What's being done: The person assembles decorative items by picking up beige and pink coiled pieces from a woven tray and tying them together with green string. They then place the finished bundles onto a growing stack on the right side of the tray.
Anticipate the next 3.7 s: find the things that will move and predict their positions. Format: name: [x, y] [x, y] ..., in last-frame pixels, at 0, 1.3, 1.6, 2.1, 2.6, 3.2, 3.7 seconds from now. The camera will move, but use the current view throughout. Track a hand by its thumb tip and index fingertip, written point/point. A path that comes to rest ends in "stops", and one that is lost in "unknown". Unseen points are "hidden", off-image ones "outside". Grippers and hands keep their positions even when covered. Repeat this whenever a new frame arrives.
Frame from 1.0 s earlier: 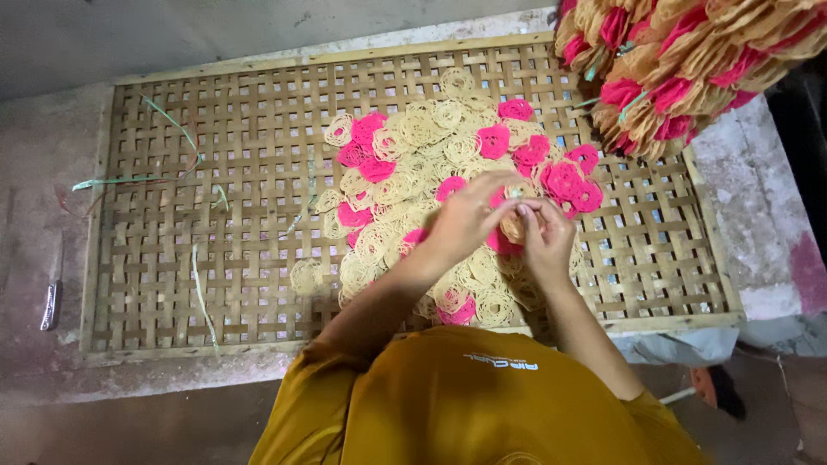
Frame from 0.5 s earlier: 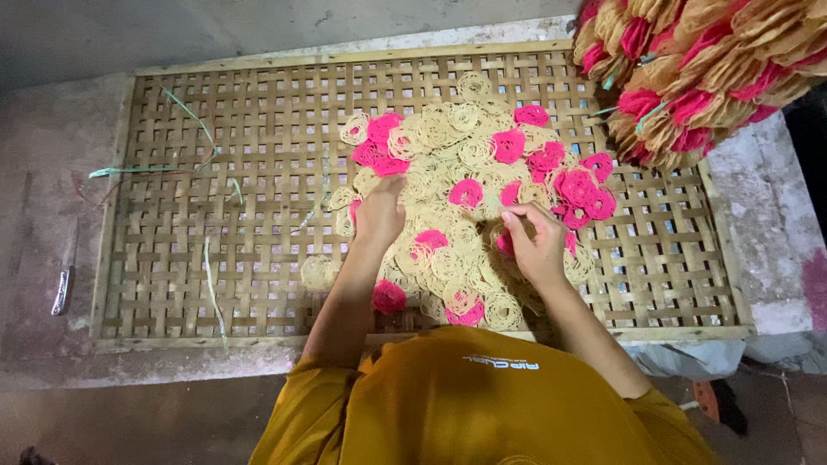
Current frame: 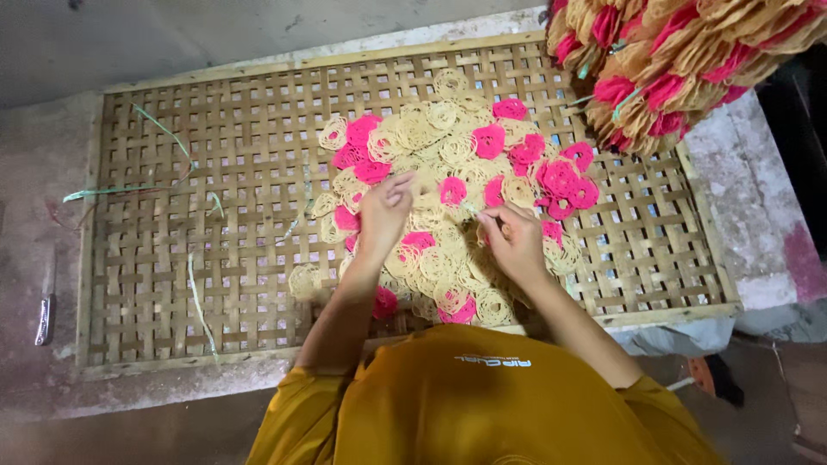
bunch of coiled pieces on green string: [498, 232] [506, 228] [498, 234] [497, 235] [489, 234] [508, 229] [513, 224]
beige coiled piece: hidden hidden hidden hidden [462, 200] [512, 201] [514, 214]
left hand: [408, 190]/[411, 170] [489, 205]/[497, 176] [423, 211]/[423, 196] [439, 183]/[444, 169] [444, 196]/[450, 189] [493, 203]/[503, 194] [506, 202]/[527, 184]
right hand: [482, 216]/[483, 216] [515, 208]/[508, 206] [500, 211]/[494, 205] [491, 214]/[492, 213] [482, 213]/[486, 212] [536, 210]/[543, 185] [524, 201]/[520, 182]

